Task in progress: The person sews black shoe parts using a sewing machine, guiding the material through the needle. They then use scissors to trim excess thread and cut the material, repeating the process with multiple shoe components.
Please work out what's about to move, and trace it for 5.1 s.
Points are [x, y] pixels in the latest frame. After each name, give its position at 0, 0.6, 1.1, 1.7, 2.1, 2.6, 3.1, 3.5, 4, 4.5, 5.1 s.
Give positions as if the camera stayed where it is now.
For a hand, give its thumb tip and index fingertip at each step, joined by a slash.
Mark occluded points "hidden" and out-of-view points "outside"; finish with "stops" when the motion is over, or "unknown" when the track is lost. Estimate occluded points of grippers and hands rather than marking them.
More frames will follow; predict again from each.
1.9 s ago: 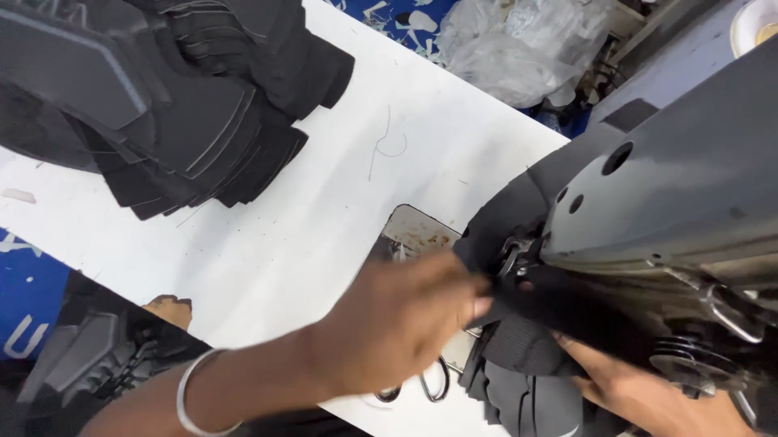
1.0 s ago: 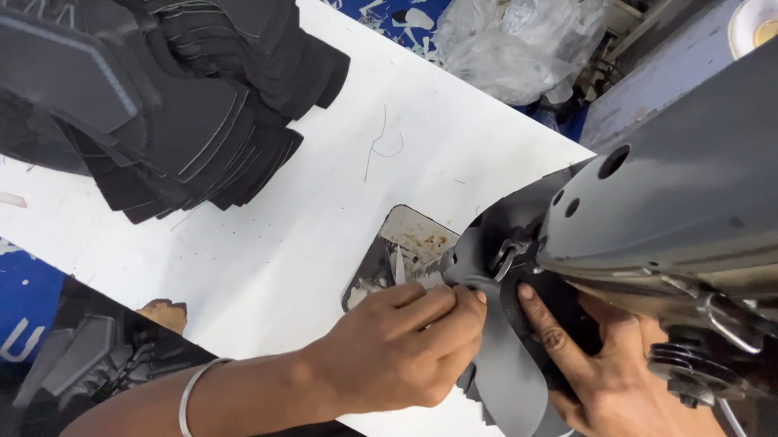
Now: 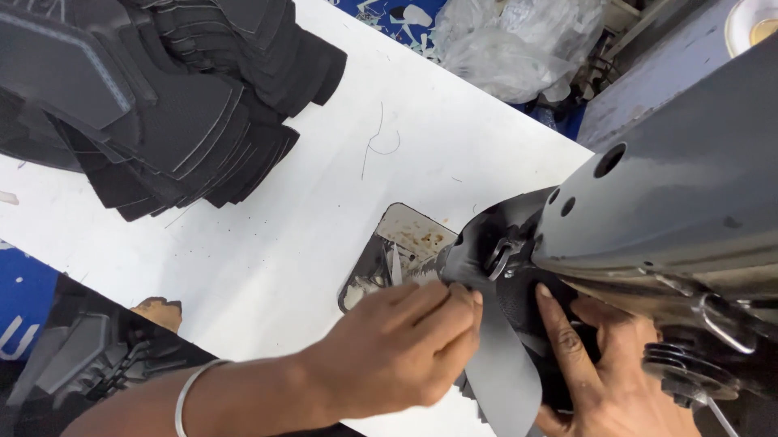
black shoe upper with grey toe cap: [523, 297] [523, 296] [525, 299] [528, 304] [528, 305] [538, 312] [547, 322] [545, 336] [530, 344] [541, 350] [520, 341]
left hand: [461, 321]/[466, 309] [460, 325]/[467, 306] [462, 327]/[467, 308] [458, 320]/[471, 300] [456, 322]/[464, 307] [453, 312]/[462, 301] [442, 316]/[462, 298] [438, 305]/[459, 290] [433, 293]/[459, 280] [445, 298]/[461, 287] [423, 298]/[447, 280]
right hand: [538, 397]/[545, 295] [531, 400]/[543, 298] [489, 400]/[540, 303] [467, 399]/[539, 298] [464, 405]/[537, 303] [455, 399]/[535, 303] [427, 383]/[539, 299] [401, 381]/[537, 299] [454, 390]/[514, 340] [478, 371]/[510, 333] [468, 363]/[505, 325]

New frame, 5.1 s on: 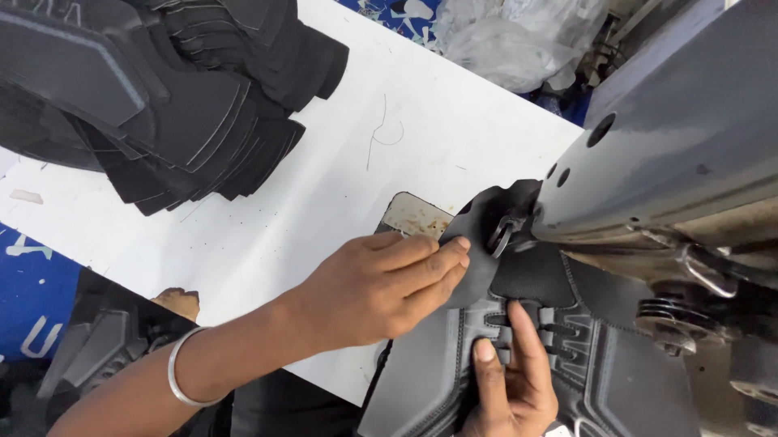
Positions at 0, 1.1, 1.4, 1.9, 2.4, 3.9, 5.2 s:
black shoe upper with grey toe cap: [529, 322] [526, 309] [535, 301] [545, 266] [531, 248] [511, 96] [524, 134]
left hand: [436, 280]/[459, 262] [447, 273]/[461, 253] [455, 265]/[469, 243] [473, 232]/[480, 212] [480, 244]/[486, 218] [451, 174]/[443, 115] [438, 148]/[446, 144]
right hand: [478, 346]/[513, 309] [482, 351]/[513, 320] [490, 349]/[515, 320] [523, 311]/[541, 281] [542, 316]/[573, 264] unknown

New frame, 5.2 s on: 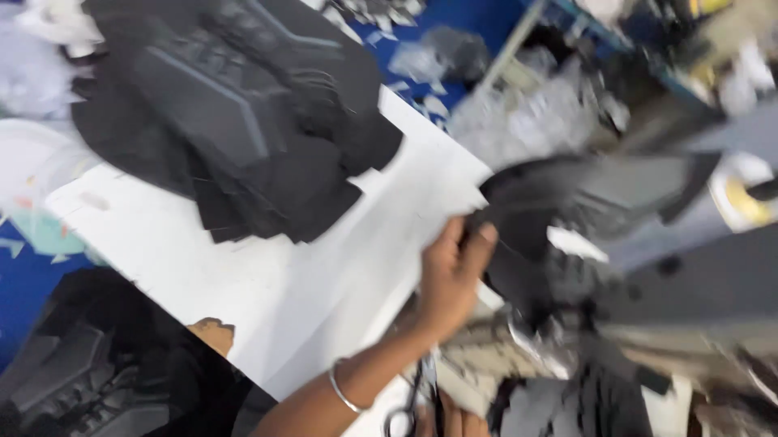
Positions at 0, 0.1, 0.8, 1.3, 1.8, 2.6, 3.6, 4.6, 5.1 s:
black shoe upper with grey toe cap: [565, 231] [568, 244] [494, 244] [529, 290] stops
left hand: [486, 231]/[488, 227] [472, 243]/[473, 234] [545, 296]/[518, 272] outside outside outside outside unknown

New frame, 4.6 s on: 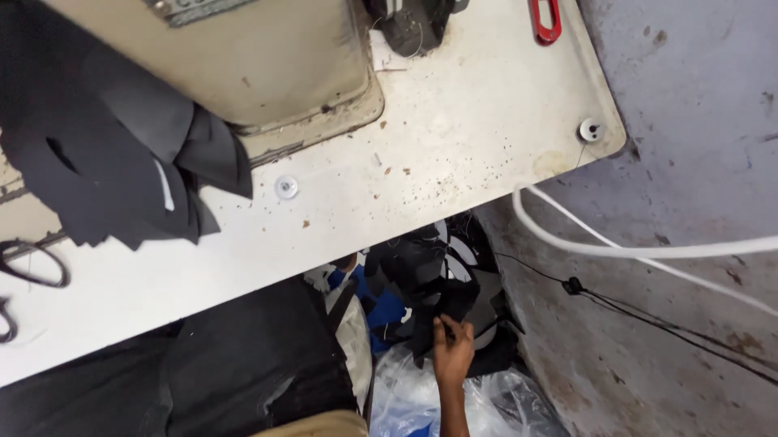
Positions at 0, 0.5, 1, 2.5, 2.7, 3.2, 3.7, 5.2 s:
black shoe upper: [438, 303] [416, 308] hidden hidden hidden hidden hidden hidden
black-handled scissors: [18, 277] [18, 277] [18, 277] [18, 277] [18, 277] [18, 277] [18, 277] [41, 377]
right hand: [438, 320]/[444, 316] [419, 326]/[420, 318] [401, 417]/[385, 406] outside outside outside [61, 314]/[24, 251] [30, 402]/[65, 412]

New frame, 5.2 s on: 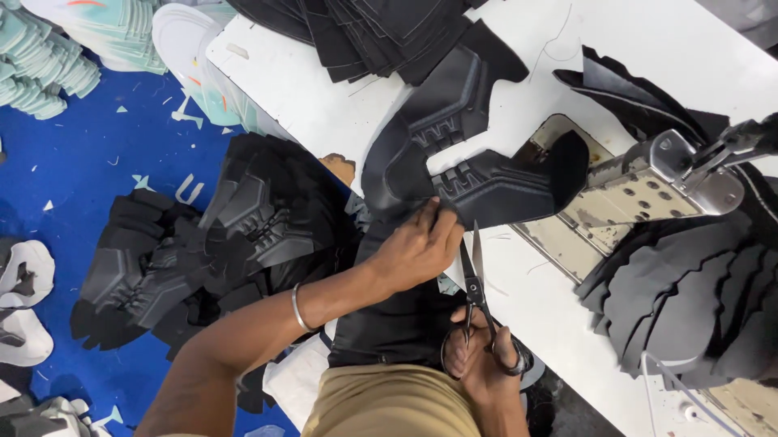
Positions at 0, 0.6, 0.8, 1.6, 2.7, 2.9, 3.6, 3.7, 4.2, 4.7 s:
black shoe upper: [456, 164] [462, 159] [461, 157] [454, 152] [456, 157] [454, 154] [458, 163] [467, 194] [465, 191] [481, 185]
black-handled scissors: [475, 295] [471, 295] [472, 295] [457, 282] [460, 309] [457, 276] [459, 307] [484, 284] [462, 226] [462, 302]
left hand: [447, 232]/[439, 230] [451, 235]/[444, 228] [448, 230]/[444, 222] [442, 228]/[437, 225] [434, 228]/[436, 217] [433, 229]/[435, 219] [427, 234]/[423, 230] [428, 262]/[429, 251] [433, 242]/[431, 229] [440, 239]/[440, 229]
right hand: [509, 334]/[456, 318] [497, 330]/[462, 325] [497, 329]/[468, 326] [506, 317]/[458, 319] [511, 355]/[461, 350] [505, 320]/[461, 325] [468, 353]/[466, 353] [468, 318]/[472, 318] [450, 259]/[452, 261] [493, 340]/[446, 338]

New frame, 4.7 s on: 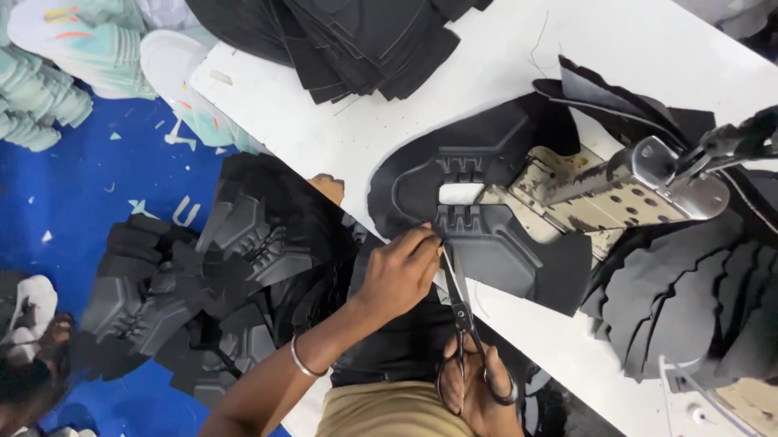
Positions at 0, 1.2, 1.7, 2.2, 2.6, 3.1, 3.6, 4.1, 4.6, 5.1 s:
black shoe upper: [474, 197] [471, 198] [434, 203] [401, 207] [477, 217] [475, 221] [465, 214] [453, 209] [453, 206] [451, 228]
black-handled scissors: [463, 318] [492, 312] [486, 315] [480, 319] [476, 322] [488, 320] [477, 217] [465, 306] [456, 292] [482, 243]
left hand: [437, 253]/[436, 243] [436, 251]/[432, 244] [405, 265]/[404, 258] [394, 264]/[389, 254] [443, 254]/[441, 248] [438, 258]/[437, 250] [421, 241]/[418, 232] [415, 238]/[406, 237] [413, 248]/[409, 236] [418, 280]/[413, 265]
right hand: [499, 350]/[451, 352] [488, 347]/[478, 348] unknown

